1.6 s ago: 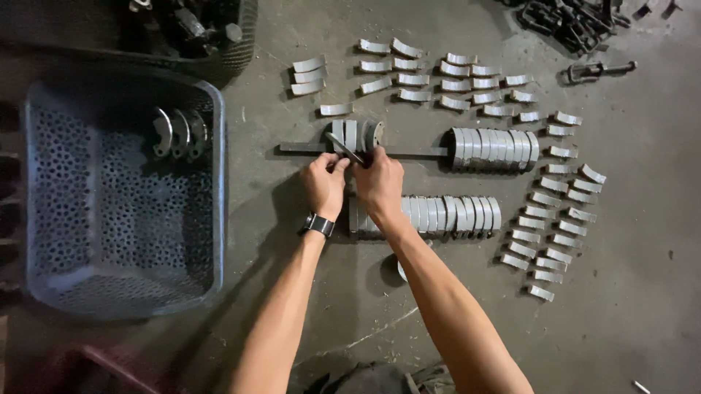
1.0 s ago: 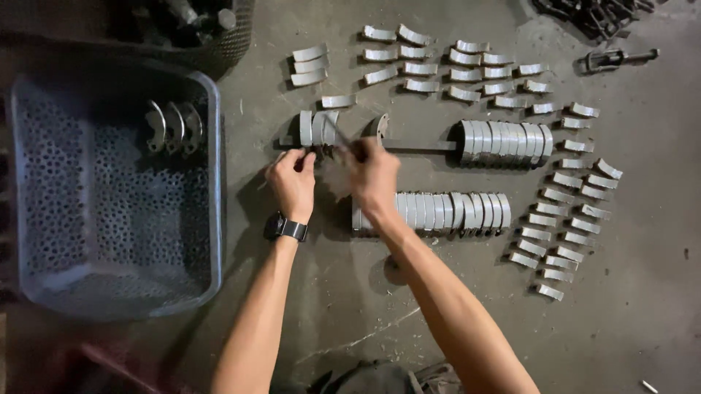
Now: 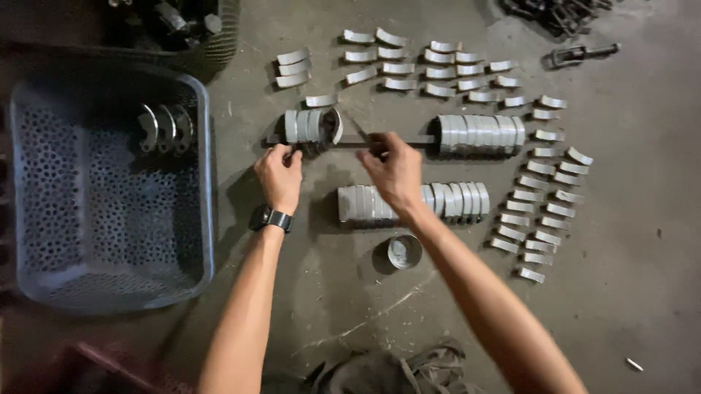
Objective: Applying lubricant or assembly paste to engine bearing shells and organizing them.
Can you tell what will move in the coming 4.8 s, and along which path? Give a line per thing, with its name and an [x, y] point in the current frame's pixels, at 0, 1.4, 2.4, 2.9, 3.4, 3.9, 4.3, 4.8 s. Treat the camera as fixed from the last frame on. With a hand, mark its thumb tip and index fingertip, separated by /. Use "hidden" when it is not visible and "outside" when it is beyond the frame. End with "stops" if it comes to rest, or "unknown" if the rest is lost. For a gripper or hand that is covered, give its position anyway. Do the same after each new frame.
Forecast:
metal spatula with dark handle: [360, 130] [433, 326] [404, 312] [386, 359] [399, 340] [389, 337] [402, 334] [394, 321]
small round tin of paste: [403, 252] [343, 309] [376, 346] [374, 379] [374, 321] [357, 307] [360, 300] [358, 293]
curved metal shell: [291, 126] [285, 112] stops
left hand: [300, 150]/[290, 151] [297, 281]/[348, 268] [346, 300]/[359, 328] [365, 366]/[363, 315] [334, 291]/[373, 280] [311, 284]/[354, 270] [322, 275]/[374, 280] [323, 269]/[372, 274]
right hand: [362, 151]/[372, 138] [462, 342]/[452, 326] [433, 337]/[418, 299] [412, 369]/[402, 359] [418, 356]/[421, 351] [395, 349]/[390, 344] [399, 344]/[404, 333] [401, 328]/[410, 320]

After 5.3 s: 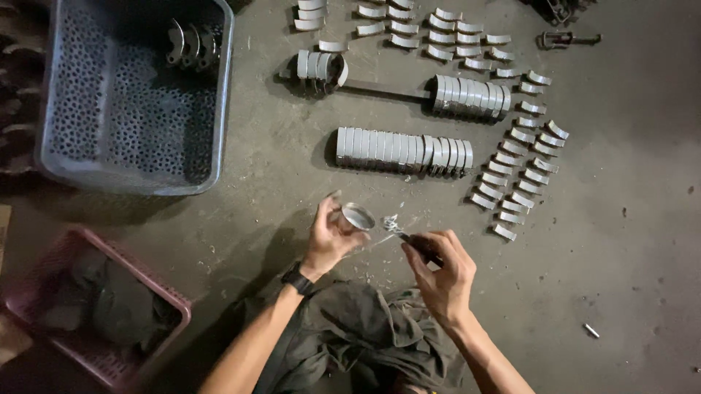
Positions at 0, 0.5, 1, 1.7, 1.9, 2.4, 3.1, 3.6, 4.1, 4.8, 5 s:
metal spatula with dark handle: [410, 240] [423, 231] [404, 225] [431, 206] [438, 214] [420, 265] [429, 271] [431, 269] [432, 256] [479, 204] [506, 197]
small round tin of paste: [354, 219] [371, 218] stops
curved metal shell: [176, 43] [176, 43] [176, 43] [190, 120] [305, 189] [396, 239] [400, 239] [403, 249] [410, 270] [417, 221] [412, 123]
left hand: [365, 238]/[340, 193] [351, 228]/[358, 201] [173, 51]/[162, 29] [226, 145]/[218, 136] [315, 225]/[315, 225] [397, 280]/[392, 258] [396, 277]/[397, 248] [392, 288]/[389, 264] [389, 301]/[384, 281] [401, 260]/[406, 245] [402, 151]/[394, 154]
right hand: [405, 247]/[414, 236] [422, 239]/[429, 237] [408, 233]/[416, 231] [439, 210]/[447, 200] [448, 226]/[443, 219] [437, 272]/[429, 279] [441, 282]/[441, 277] [444, 279]/[438, 270] [447, 264]/[443, 271] [477, 222]/[482, 206] [505, 215]/[506, 202]

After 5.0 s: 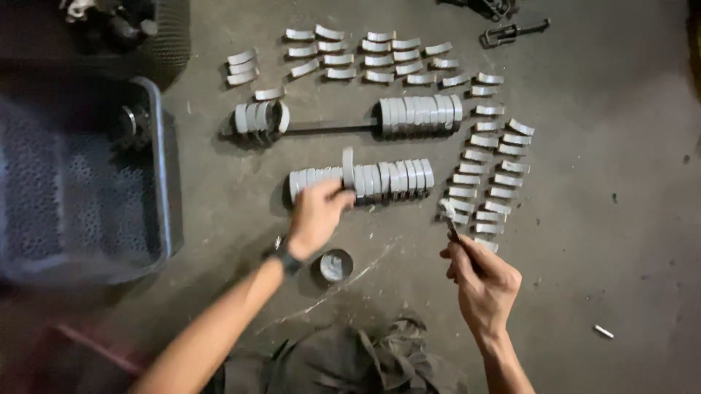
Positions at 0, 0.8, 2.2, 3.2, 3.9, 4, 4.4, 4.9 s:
metal spatula with dark handle: [453, 228] [405, 238] [384, 301] [389, 321] [401, 295] [401, 293] [477, 248] [442, 246]
curved metal shell: [348, 170] [389, 113] stops
curved metal shell: [129, 124] [129, 124] [339, 284] [349, 304] [365, 326] [367, 327] [354, 238] [378, 118]
left hand: [349, 195]/[343, 199] [303, 163]/[300, 153] [350, 321]/[346, 298] [356, 343]/[346, 313] [360, 355]/[353, 332] [362, 360]/[353, 335] [352, 263]/[343, 259] [376, 138]/[369, 127]
right hand: [456, 247]/[454, 232] [411, 250]/[408, 238] [400, 306]/[392, 309] [399, 331]/[399, 321] [411, 303]/[412, 306] [417, 302]/[413, 304] [481, 266]/[466, 264] [451, 254]/[441, 254]

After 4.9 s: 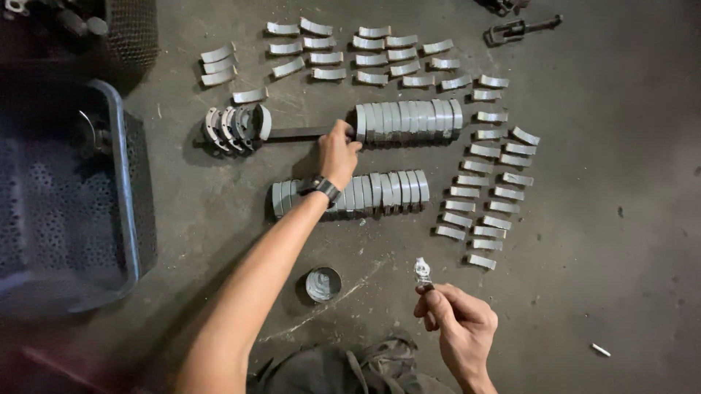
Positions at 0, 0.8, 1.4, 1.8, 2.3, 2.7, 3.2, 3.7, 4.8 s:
metal spatula with dark handle: [424, 280] [348, 291] [350, 288] [358, 350] [365, 339] [369, 389] [378, 369] [388, 326] [378, 291]
curved metal shell: [90, 131] [90, 131] [40, 178] [280, 332] [317, 358] [325, 360] [338, 379] [351, 375] [352, 125]
left hand: [358, 143]/[350, 130] [51, 144]/[41, 136] [51, 192]/[68, 194] [292, 374]/[296, 345] outside/[328, 364] outside/[325, 372] outside/[329, 380] outside/[334, 379] [264, 168]/[260, 163]
right hand: [433, 291]/[422, 289] [351, 300]/[357, 285] [354, 298]/[362, 279] [378, 364]/[374, 356] [380, 356]/[378, 349] outside/[385, 389] [395, 382]/[392, 368] [409, 345]/[406, 348] [389, 299]/[382, 297]

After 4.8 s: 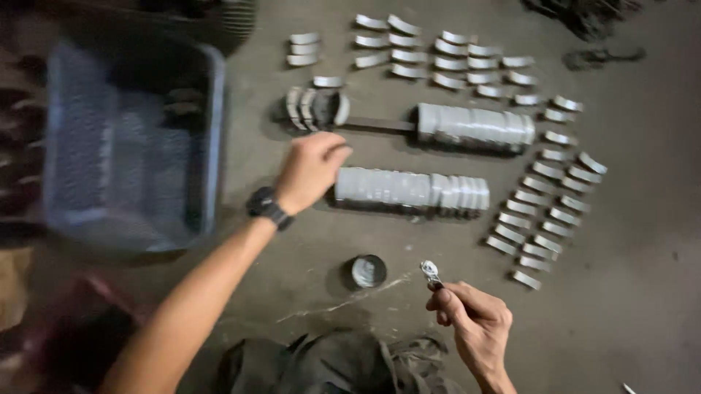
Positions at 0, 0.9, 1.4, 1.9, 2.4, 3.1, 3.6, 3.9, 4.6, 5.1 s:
metal spatula with dark handle: [434, 280] [430, 283] [440, 331] [440, 329] [438, 357] [445, 317] [469, 260] [472, 256] [429, 272] [413, 273]
curved metal shell: hidden [220, 220] [400, 321] [399, 326] [411, 335] [414, 349] [414, 297] [397, 136] [420, 120] [420, 120]
left hand: [344, 149]/[340, 144] [220, 210]/[232, 211] [399, 355]/[392, 325] [395, 359]/[394, 337] [400, 370]/[390, 336] [392, 368]/[390, 341] [399, 330]/[405, 307] [390, 159]/[388, 163] [261, 118]/[256, 121] [210, 99]/[201, 103]
right hand: [445, 290]/[437, 288] [432, 294]/[441, 276] [464, 347]/[456, 342] [463, 351]/[460, 338] [450, 371]/[451, 358] [462, 331]/[458, 337] [471, 283]/[473, 270] [476, 272]/[473, 262] [437, 283]/[433, 274] [417, 283]/[423, 269]

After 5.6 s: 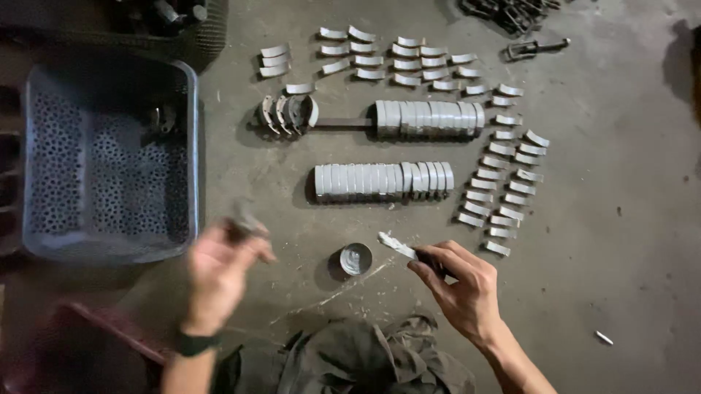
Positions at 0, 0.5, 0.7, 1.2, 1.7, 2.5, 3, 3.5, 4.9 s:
metal spatula with dark handle: [410, 253] [407, 298] [403, 292] [416, 310] [420, 294] [442, 260] [435, 254] [408, 251] [404, 299]
curved metal shell: [246, 221] [384, 280] [386, 285] [386, 285] [394, 298] [374, 219] [367, 118] [374, 117] [374, 117]
left hand: [257, 241]/[258, 230] [389, 320]/[380, 296] [389, 326]/[384, 302] [390, 325]/[376, 303] [385, 333]/[377, 309] [361, 243]/[370, 236] [362, 137]/[353, 126] [201, 105]/[203, 111] [392, 316]/[381, 297]
right hand: [418, 261]/[421, 247] [427, 305]/[419, 309] [417, 304]/[410, 305] [431, 322]/[431, 312] [439, 303]/[433, 297] [447, 275]/[441, 267] [442, 268]/[435, 262] [418, 262]/[413, 259] [424, 307]/[415, 310]

